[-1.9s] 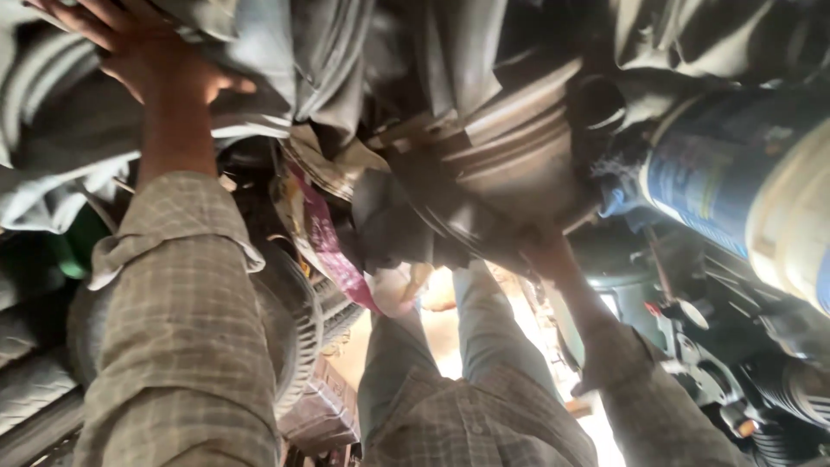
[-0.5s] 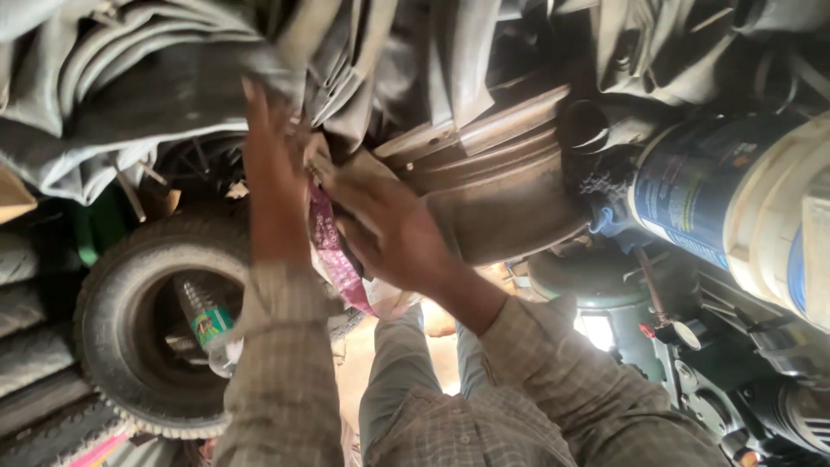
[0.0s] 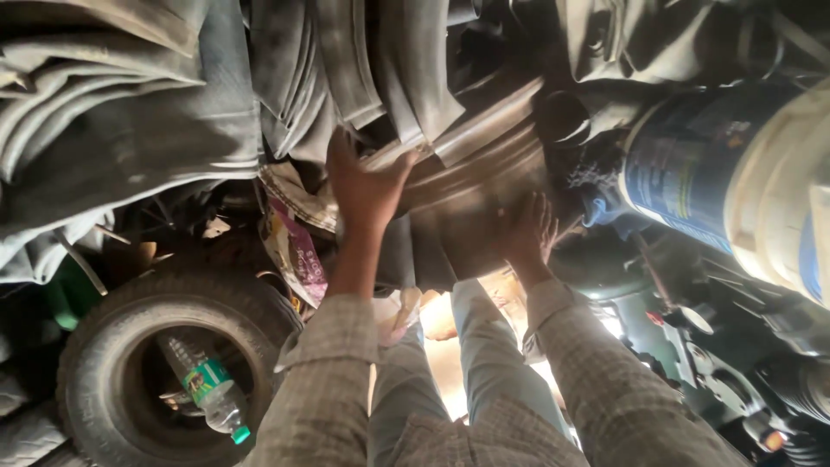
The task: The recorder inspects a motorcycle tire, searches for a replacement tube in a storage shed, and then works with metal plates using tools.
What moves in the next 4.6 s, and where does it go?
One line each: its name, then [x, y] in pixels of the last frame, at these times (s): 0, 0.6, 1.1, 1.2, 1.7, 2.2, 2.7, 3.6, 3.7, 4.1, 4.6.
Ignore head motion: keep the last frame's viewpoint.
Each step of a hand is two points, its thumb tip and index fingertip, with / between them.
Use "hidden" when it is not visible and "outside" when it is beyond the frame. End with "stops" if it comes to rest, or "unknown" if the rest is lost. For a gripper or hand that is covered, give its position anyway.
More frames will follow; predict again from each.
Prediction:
bunch of flat grey inner tubes: [389, 71] [410, 30] [400, 21] [398, 20] [388, 10] [383, 32] stops
pink and white sack: [298, 246] [298, 246] [298, 246] [298, 246] [298, 246] [298, 246] [324, 273] [325, 252] [322, 255] [326, 266] [326, 266]
left hand: [410, 156]/[339, 128] [440, 86]/[368, 68] unknown
right hand: [499, 211]/[531, 190] [505, 186]/[549, 178] [502, 183]/[547, 176] [502, 181]/[547, 174] [509, 181]/[555, 175] [504, 189]/[548, 177] [511, 173]/[552, 166] [451, 180]/[462, 161] [441, 187]/[450, 166] [462, 239]/[457, 218] [511, 214]/[504, 210]

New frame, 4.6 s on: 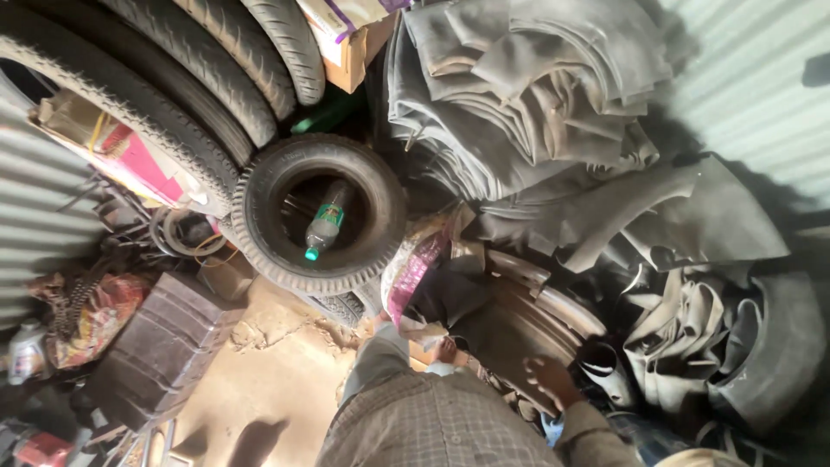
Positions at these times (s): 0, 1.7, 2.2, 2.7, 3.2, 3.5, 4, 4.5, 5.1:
right hand: [527, 362]/[522, 360] [377, 335]/[384, 331] [240, 349]/[250, 337] [184, 404]/[195, 389] [186, 440]/[196, 426] [172, 440]/[182, 426] outside outside outside

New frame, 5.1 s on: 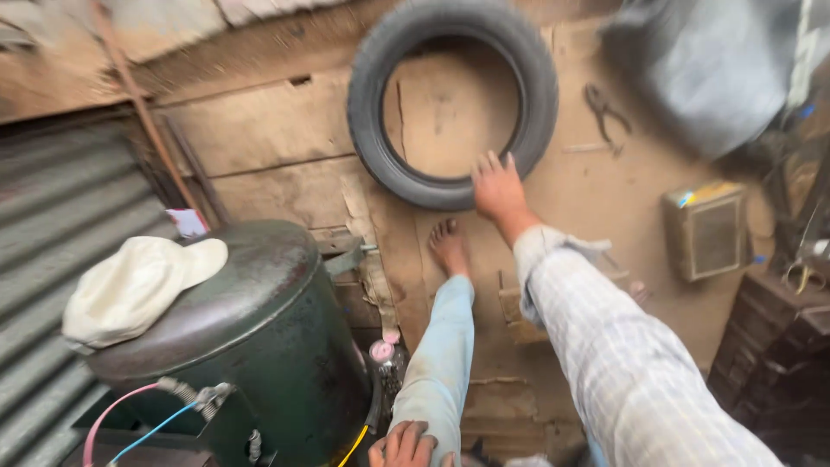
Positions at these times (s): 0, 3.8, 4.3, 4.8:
small black motorcycle tire: [453, 101] outside stops
left hand: [448, 447]/[428, 436] outside [489, 427]/[464, 382] outside/[542, 425]
right hand: [481, 198]/[477, 173] outside unknown

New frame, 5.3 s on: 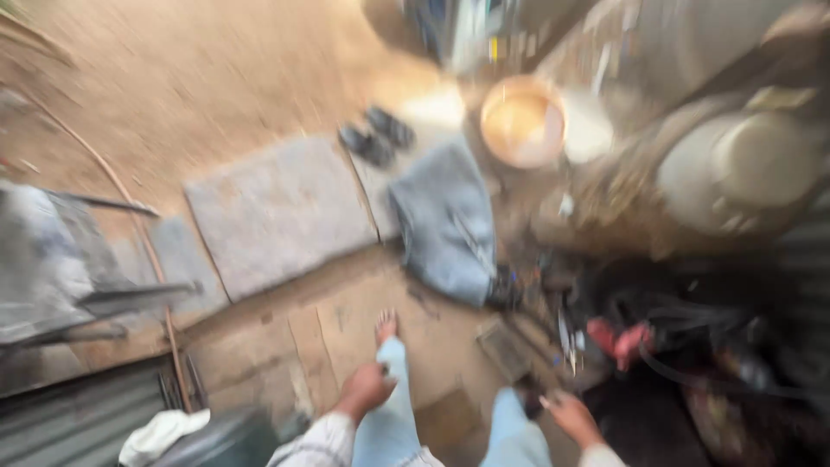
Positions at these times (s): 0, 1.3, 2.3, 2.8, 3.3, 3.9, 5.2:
black pliers: [423, 301] [423, 301] [423, 301] [444, 321] [523, 329] hidden hidden
low wooden stool: [447, 418] [430, 413] [430, 404] [433, 399] [440, 402] [440, 399] [452, 423]
long metal tire levers: [469, 240] [469, 240] [469, 240] [469, 240] [469, 240] [469, 240] outside
left hand: [393, 383]/[385, 373] [423, 382]/[416, 374] [427, 384]/[419, 376] [426, 377]/[418, 371] [441, 392]/[433, 384] [443, 390]/[435, 385] [566, 360]/[568, 342]
right hand: [540, 397]/[549, 396] [443, 344]/[446, 346] [435, 328]/[440, 322] [448, 335]/[456, 325] [521, 344]/[521, 346] [499, 323]/[505, 319] outside

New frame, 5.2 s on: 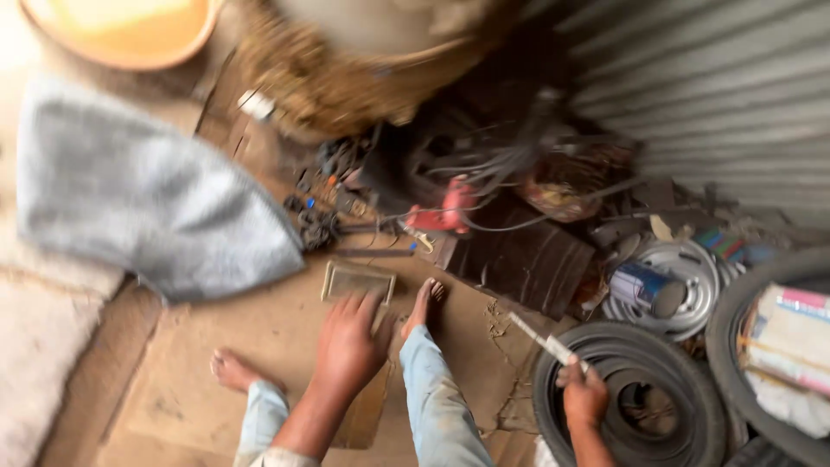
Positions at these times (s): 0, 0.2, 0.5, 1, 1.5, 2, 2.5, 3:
long metal tire levers: [551, 345] [590, 292] [701, 168] [608, 26] hidden hidden hidden hidden
left hand: [394, 322]/[382, 296] [544, 188]/[538, 167] [532, 115]/[508, 119] [522, 109]/[501, 122] [534, 112]/[516, 124] [534, 115]/[515, 124] [534, 120]/[511, 125] [280, 445]/[277, 431]
right hand: [572, 358]/[566, 365] [621, 322]/[614, 328] [722, 184]/[715, 181] [618, 17]/[620, 16] [554, 29]/[552, 33] [596, 41]/[592, 39] [538, 297]/[534, 300] [455, 401]/[454, 394]

